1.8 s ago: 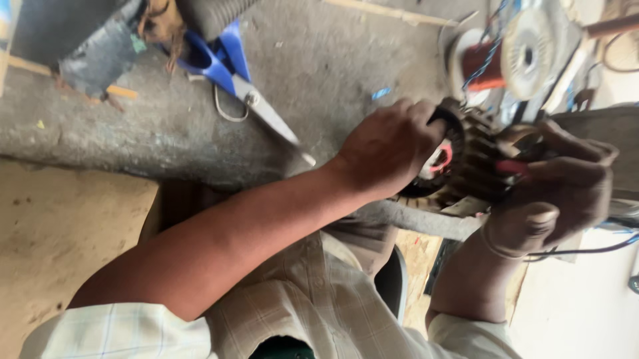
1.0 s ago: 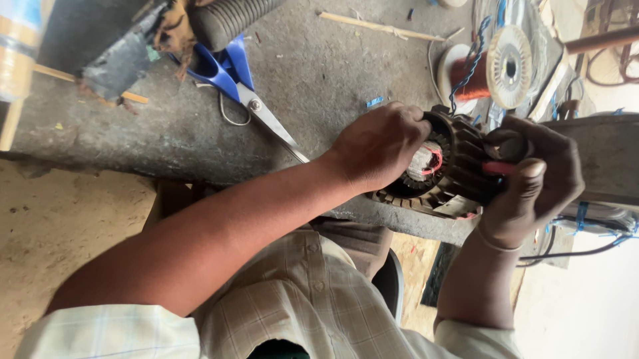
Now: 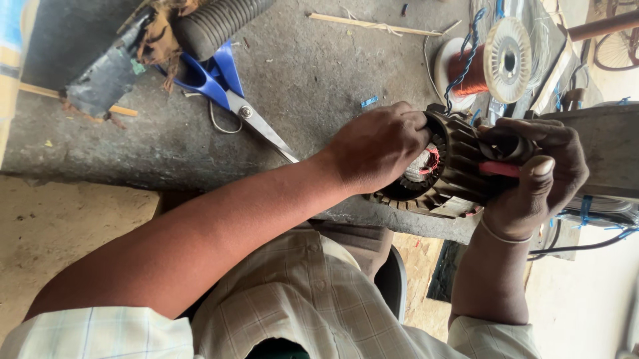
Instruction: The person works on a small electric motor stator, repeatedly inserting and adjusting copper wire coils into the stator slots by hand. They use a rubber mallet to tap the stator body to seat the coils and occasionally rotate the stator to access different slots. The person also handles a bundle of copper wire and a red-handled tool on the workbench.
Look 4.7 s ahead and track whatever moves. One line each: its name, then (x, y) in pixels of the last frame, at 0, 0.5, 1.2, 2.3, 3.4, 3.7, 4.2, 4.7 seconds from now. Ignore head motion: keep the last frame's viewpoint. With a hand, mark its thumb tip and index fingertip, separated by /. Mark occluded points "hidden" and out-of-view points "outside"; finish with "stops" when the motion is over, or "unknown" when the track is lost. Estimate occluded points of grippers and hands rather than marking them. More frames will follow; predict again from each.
finned motor stator with red handle: (446, 166) (445, 167) (434, 169) (436, 158) stops
left hand: (413, 135)/(404, 147) (418, 148)/(406, 154) (391, 153)/(389, 114) (402, 142)/(402, 146) (391, 150)/(400, 118) (395, 142)/(398, 138) (389, 139)/(396, 96) (388, 142)/(393, 115)
right hand: (542, 169)/(516, 135) (546, 171)/(512, 142) (523, 151)/(512, 137) (488, 150)/(462, 144) (493, 149)/(465, 147) (481, 147)/(450, 143) (491, 165)/(471, 150) (492, 162)/(469, 145)

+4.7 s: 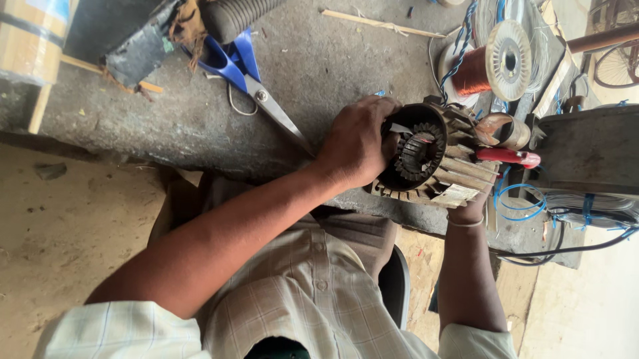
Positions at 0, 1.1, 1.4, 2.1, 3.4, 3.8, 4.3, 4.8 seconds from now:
left hand: (392, 134)/(398, 107) (391, 115)/(401, 83) (398, 135)/(399, 97) (398, 135)/(396, 136) (394, 131)/(397, 131) (405, 138)/(405, 133) (395, 137)/(398, 105) (383, 139)/(395, 121)
right hand: (494, 163)/(471, 146) (490, 165)/(471, 148) (491, 158)/(467, 142) (496, 143)/(470, 142) (482, 150)/(455, 143) (478, 147)/(451, 138) (490, 161)/(470, 162) (492, 154)/(469, 151)

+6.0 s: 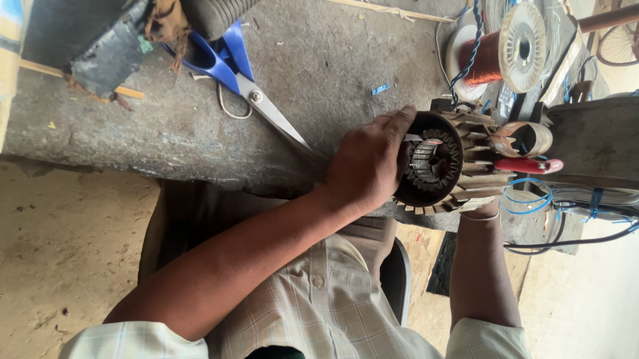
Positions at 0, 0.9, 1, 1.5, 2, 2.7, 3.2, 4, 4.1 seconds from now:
left hand: (402, 144)/(411, 98) (410, 147)/(408, 147) (398, 142)/(401, 138) (398, 148)/(408, 106) (407, 146)/(407, 143) (401, 142)/(407, 107) (391, 142)/(415, 118) (408, 152)/(405, 146) (409, 152)/(404, 147)
right hand: (504, 139)/(473, 133) (493, 139)/(459, 131) (494, 140)/(459, 133) (500, 139)/(469, 131) (499, 138)/(471, 131) (499, 144)/(492, 146) (491, 135)/(476, 129) (502, 143)/(469, 133) (497, 135)/(465, 128)

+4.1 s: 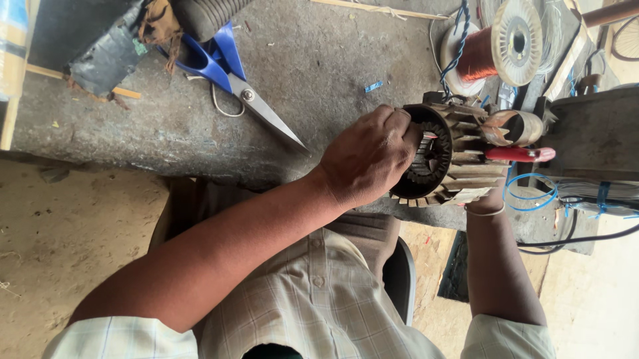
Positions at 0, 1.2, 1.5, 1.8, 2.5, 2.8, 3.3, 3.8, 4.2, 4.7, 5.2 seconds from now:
finned motor stator with red handle: (446, 153) (442, 152) (444, 150) (445, 150) (445, 147) (448, 154) (448, 152) (447, 152) (446, 155) (409, 129) (402, 119)
left hand: (405, 148)/(401, 144) (398, 137)/(390, 142) (395, 143)/(404, 120) (395, 149)/(402, 124) (394, 140)/(402, 130) (401, 144)/(406, 138) (399, 142)/(405, 92) (395, 142)/(403, 128) (401, 132)/(407, 120) (381, 45)/(389, 25) (384, 65)/(374, 49)
right hand: (499, 130)/(465, 124) (489, 130)/(455, 124) (495, 135)/(476, 139) (491, 125)/(468, 126) (493, 130)/(468, 129) (477, 128)/(455, 123) (482, 123)/(465, 119) (481, 127)/(462, 116) (474, 134)/(456, 117) (418, 147)/(438, 109) (412, 162)/(432, 132)

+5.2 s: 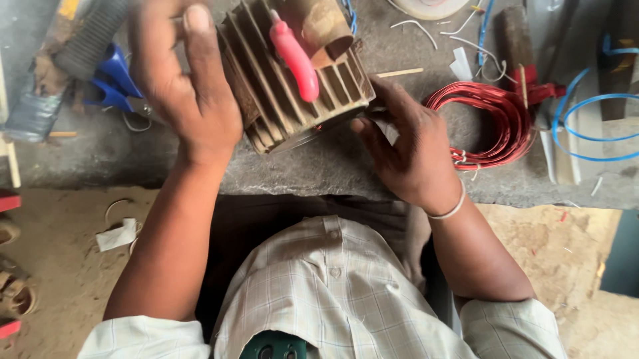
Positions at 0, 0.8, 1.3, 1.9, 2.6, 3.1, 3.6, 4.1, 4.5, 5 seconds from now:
finned motor stator with red handle: (295, 75) (301, 74) (295, 77) (299, 73) (293, 86) (279, 106) (279, 106) (299, 82) (334, 105) (388, 119)
short thin wooden stick: (399, 73) (399, 73) (399, 73) (418, 66) (527, 88) (533, 82) (518, 70) (433, 122) hidden hidden
left hand: (194, 29)/(201, 14) (328, 151)/(322, 128) (313, 195)/(315, 177) (258, 69)/(244, 7) (239, 91)/(234, 46) (216, 161)/(195, 135) (224, 149)/(209, 131) (263, 147)/(217, 52) (330, 182)/(268, 122) (287, 114)/(309, 4)
right hand: (359, 121)/(367, 76) (352, 154)/(327, 119) (531, 68)/(525, 60) (429, 91)/(424, 71) (573, 96)/(583, 78) (561, 116)/(571, 94) (530, 80)/(537, 73) (444, 144)/(441, 116) (401, 141)/(396, 127) (415, 149)/(422, 119)

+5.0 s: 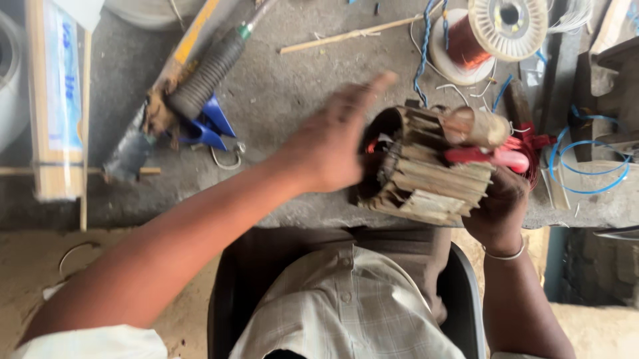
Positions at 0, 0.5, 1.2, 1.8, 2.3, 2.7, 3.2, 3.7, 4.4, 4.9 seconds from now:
finned motor stator with red handle: (427, 165) (457, 186) (478, 180) (476, 177) (476, 175) (470, 181) (466, 182) (372, 176) (386, 178) (388, 177)
left hand: (348, 160)/(382, 76) (392, 152)/(402, 91) (416, 151)/(408, 98) (417, 147)/(405, 97) (417, 152)/(401, 103) (415, 150)/(402, 108) (409, 150)/(399, 103) (375, 135)/(365, 129) (375, 116)/(371, 112) (376, 158)/(378, 115)
right hand: (453, 189)/(460, 166) (467, 179)/(484, 157) (460, 161)/(480, 135) (466, 166)/(488, 135) (510, 156)/(534, 121) (496, 157)/(503, 123) (508, 163)/(504, 126) (413, 202)/(432, 156) (499, 146)/(502, 142) (524, 139)/(528, 129)

